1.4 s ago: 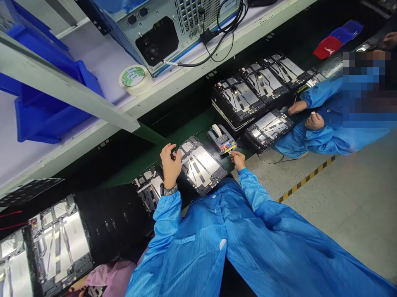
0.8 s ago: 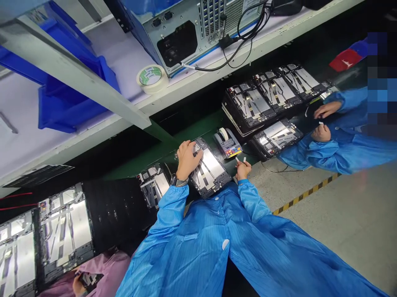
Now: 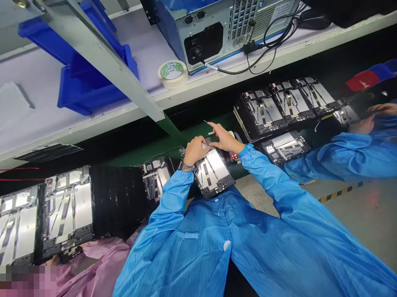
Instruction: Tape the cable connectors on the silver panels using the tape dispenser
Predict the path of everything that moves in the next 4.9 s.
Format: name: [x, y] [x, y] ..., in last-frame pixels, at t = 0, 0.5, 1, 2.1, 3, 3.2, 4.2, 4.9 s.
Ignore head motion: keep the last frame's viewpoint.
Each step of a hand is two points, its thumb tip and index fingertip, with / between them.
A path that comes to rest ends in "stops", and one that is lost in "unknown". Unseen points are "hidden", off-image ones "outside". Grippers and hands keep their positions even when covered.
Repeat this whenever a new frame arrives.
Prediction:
small strip of tape: [206, 122] [208, 122] [211, 123] [201, 128] [201, 125] [207, 120] [179, 145] [177, 146]
left hand: [209, 147]/[206, 145] [209, 148]/[207, 145] [208, 148]/[207, 145] [208, 150]/[201, 140] [208, 150]/[202, 141] [209, 150]/[203, 142] [189, 160]/[182, 153] [188, 158]/[183, 154]
right hand: [211, 144]/[207, 123] [212, 145]/[210, 123] [211, 145]/[211, 125] [211, 146]/[202, 131] [211, 149]/[202, 126] [209, 143]/[208, 122] [194, 157]/[182, 146] [192, 154]/[179, 147]

